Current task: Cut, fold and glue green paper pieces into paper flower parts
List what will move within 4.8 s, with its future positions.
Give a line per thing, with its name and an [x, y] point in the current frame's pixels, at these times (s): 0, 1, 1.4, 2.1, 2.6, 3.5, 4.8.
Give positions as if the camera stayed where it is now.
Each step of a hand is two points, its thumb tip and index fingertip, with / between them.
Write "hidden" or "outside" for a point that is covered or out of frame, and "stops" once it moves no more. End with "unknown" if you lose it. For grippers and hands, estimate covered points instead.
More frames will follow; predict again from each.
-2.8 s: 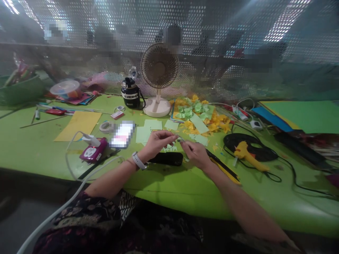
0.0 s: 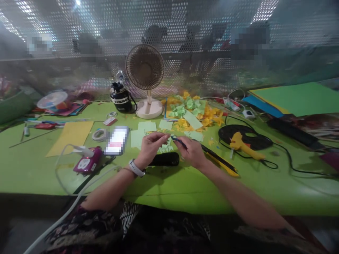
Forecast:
right hand: [175, 142]/[173, 141] [175, 142]/[173, 146] [175, 142]/[174, 148] [173, 143]/[174, 147] [173, 145]/[172, 148] [172, 147]/[170, 148] [172, 147]/[171, 150]

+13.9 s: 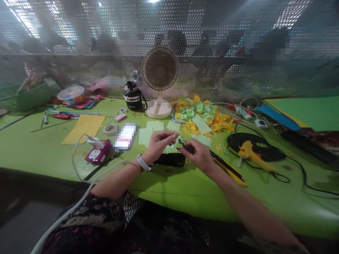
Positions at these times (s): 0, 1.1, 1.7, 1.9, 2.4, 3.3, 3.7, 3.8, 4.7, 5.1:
dark blue pen: [185, 146] [186, 145] [187, 145] [186, 146] [187, 144] [186, 144] [187, 144] [187, 144] [188, 143] [195, 136]
left hand: [177, 136]/[175, 137] [175, 133]/[174, 133] [173, 132]/[173, 133] [173, 130]/[172, 132] [171, 129]/[170, 131] [173, 131]/[172, 132] [173, 132]/[174, 132] [173, 131]/[173, 133] [175, 132]/[175, 128] [172, 129]/[174, 128]
right hand: [178, 148]/[185, 150] [181, 147]/[185, 149] [180, 147]/[189, 150] [179, 148]/[185, 150] [180, 146]/[187, 150] [181, 146]/[183, 148] [181, 146]/[185, 148] [181, 146]/[185, 148] [182, 144]/[186, 147] [190, 139]/[190, 140]

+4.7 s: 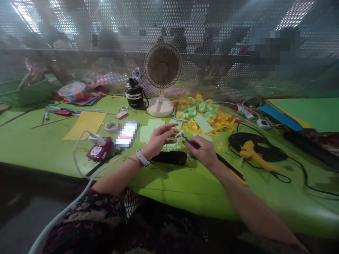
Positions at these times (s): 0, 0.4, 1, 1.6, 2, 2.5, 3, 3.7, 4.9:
dark blue pen: [190, 142] [196, 135] [180, 139] [192, 133] [193, 133] [193, 135] [196, 136] [193, 138] [188, 138]
small light green paper flower piece: [179, 134] [186, 137] [169, 139] [169, 139] hidden hidden hidden hidden hidden
small light green paper flower piece: hidden hidden [173, 144] [180, 136] [183, 135] [182, 136] [183, 136] [182, 132] [182, 133]
left hand: [177, 130]/[177, 126] [174, 127]/[176, 126] [161, 117]/[162, 114] [168, 122]/[169, 120] [184, 139]/[182, 138] [182, 139]/[181, 140] [181, 137]/[181, 138] [178, 131]/[179, 130] [179, 134]/[179, 133]
right hand: [184, 142]/[188, 145] [192, 137]/[192, 139] [178, 146]/[172, 143] [181, 137]/[184, 136] [183, 132]/[187, 133] [182, 135]/[183, 136] [184, 134]/[187, 137] [185, 135]/[187, 144] [185, 138]/[184, 146]

